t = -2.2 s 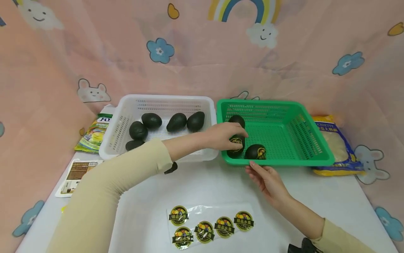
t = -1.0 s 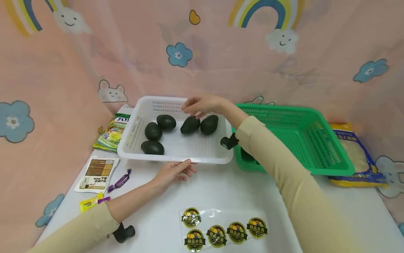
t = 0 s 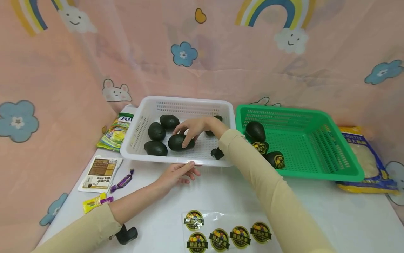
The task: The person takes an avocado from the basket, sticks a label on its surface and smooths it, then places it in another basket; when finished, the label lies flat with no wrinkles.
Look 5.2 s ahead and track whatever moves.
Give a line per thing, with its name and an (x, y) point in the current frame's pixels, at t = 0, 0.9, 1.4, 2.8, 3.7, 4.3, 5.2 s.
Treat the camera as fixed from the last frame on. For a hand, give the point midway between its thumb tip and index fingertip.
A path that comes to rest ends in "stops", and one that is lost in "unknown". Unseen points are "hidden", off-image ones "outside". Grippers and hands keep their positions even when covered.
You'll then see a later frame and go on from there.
dark green avocado: (181, 142) (241, 200) (238, 198) (237, 198) stops
round black and gold label: (194, 220) (194, 220) (194, 220) (208, 212) (239, 197) stops
left hand: (197, 165) (198, 165) (204, 198) (211, 207) (230, 197) (235, 197) (238, 199)
right hand: (178, 141) (239, 198) (235, 197) (232, 192) (248, 198) (241, 196) (243, 197)

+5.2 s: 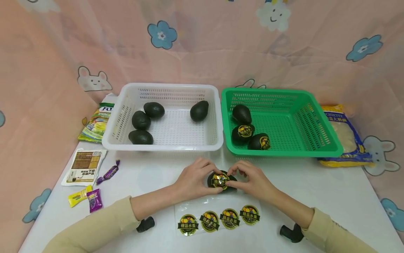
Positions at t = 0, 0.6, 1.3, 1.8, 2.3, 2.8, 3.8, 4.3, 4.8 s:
dark green avocado: (221, 181) (242, 154) (252, 141) stops
dark green avocado: (199, 111) (199, 111) (199, 111) (199, 111) (199, 113) (175, 127) (224, 180) (223, 182) (224, 184)
round black and gold label: (220, 181) (241, 153) (253, 141) stops
left hand: (223, 184) (246, 157) (243, 164) (175, 154) (175, 156) (175, 155) (175, 154) (194, 173) (201, 208)
right hand: (229, 181) (256, 156) (256, 158) (203, 145) (193, 102) (172, 127) (219, 182) stops

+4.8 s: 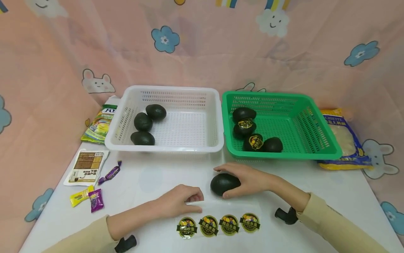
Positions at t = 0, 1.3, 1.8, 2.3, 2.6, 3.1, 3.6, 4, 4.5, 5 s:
dark green avocado: (225, 185) (224, 184) (224, 184) (224, 184) (224, 184) (225, 183) (225, 183) (227, 185) (246, 158) (244, 138)
glossy sticker backing sheet: (217, 218) (176, 196) (166, 187) stops
round black and gold label: (249, 223) (201, 184) (207, 180) (219, 177) (225, 179) (224, 183) (224, 183) (225, 186) (242, 157) (239, 152)
round black and gold label: (229, 225) (182, 196) (172, 193) (173, 189) stops
left hand: (202, 209) (193, 183) (190, 180) (214, 177) (218, 181) (216, 185) (226, 184) (230, 186) (249, 163) (252, 136)
right hand: (220, 183) (205, 180) (215, 175) (226, 170) (235, 178) (236, 182) (234, 185) (240, 173) (254, 159) (252, 159)

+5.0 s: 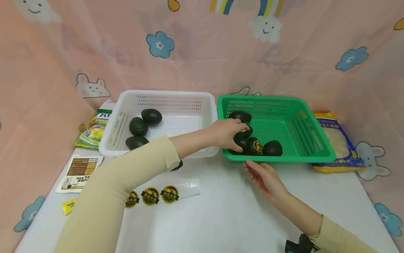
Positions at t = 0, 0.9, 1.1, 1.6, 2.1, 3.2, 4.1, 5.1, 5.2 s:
dark green avocado: (151, 117) (151, 117) (151, 117) (150, 117) (153, 121) (166, 135) (227, 172) (219, 190) (219, 190)
round black and gold label: (235, 156) (232, 146) stops
left hand: (248, 140) (173, 157) stops
right hand: (248, 163) (202, 157) (177, 131) (153, 113) (151, 112) (161, 137) (223, 173) (216, 193) (215, 192)

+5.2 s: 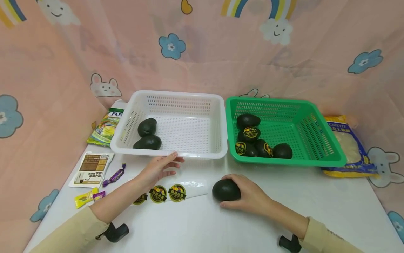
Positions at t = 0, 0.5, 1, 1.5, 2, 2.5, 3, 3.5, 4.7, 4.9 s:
dark green avocado: (226, 190) (228, 185) (227, 181) stops
glossy sticker backing sheet: (169, 191) (169, 191) (168, 190) (177, 199) (178, 208) (179, 209) (181, 207) (192, 204) stops
round black and gold label: (177, 193) (177, 193) (177, 191) (188, 198) (197, 207) (198, 209) (204, 203) (217, 190) (224, 182) (224, 181)
left hand: (181, 158) (184, 179) (176, 189) (187, 198) (195, 205) (196, 205) (194, 204) (211, 188) (224, 183) (226, 182)
right hand: (222, 193) (224, 188) (226, 182) (207, 196) (204, 204) (202, 204) (210, 197) (221, 183) (232, 182) (230, 183)

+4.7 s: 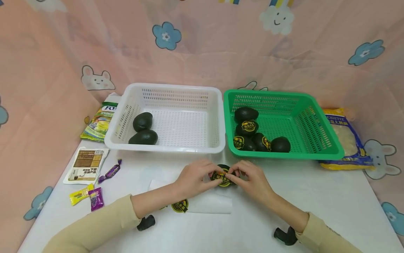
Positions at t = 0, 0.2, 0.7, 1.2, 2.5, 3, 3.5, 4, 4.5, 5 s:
dark green avocado: (224, 176) (224, 175) (226, 176) (242, 176) (245, 129) (245, 129) (245, 129) (245, 129) (245, 129) hidden
dark green avocado: (143, 138) (143, 138) (143, 138) (143, 138) (143, 138) (143, 138) (143, 138) (151, 140) (163, 138) (170, 127)
round black and gold label: (222, 177) (222, 176) (225, 176) (239, 174) (245, 125) (245, 125) (245, 125) (245, 125) (245, 125) hidden
left hand: (222, 179) (224, 178) (228, 180) (246, 177) (193, 161) (173, 153) stops
right hand: (230, 177) (228, 178) (236, 171) (257, 158) (249, 162) (178, 127) (143, 129) (151, 138) (161, 141) (169, 130)

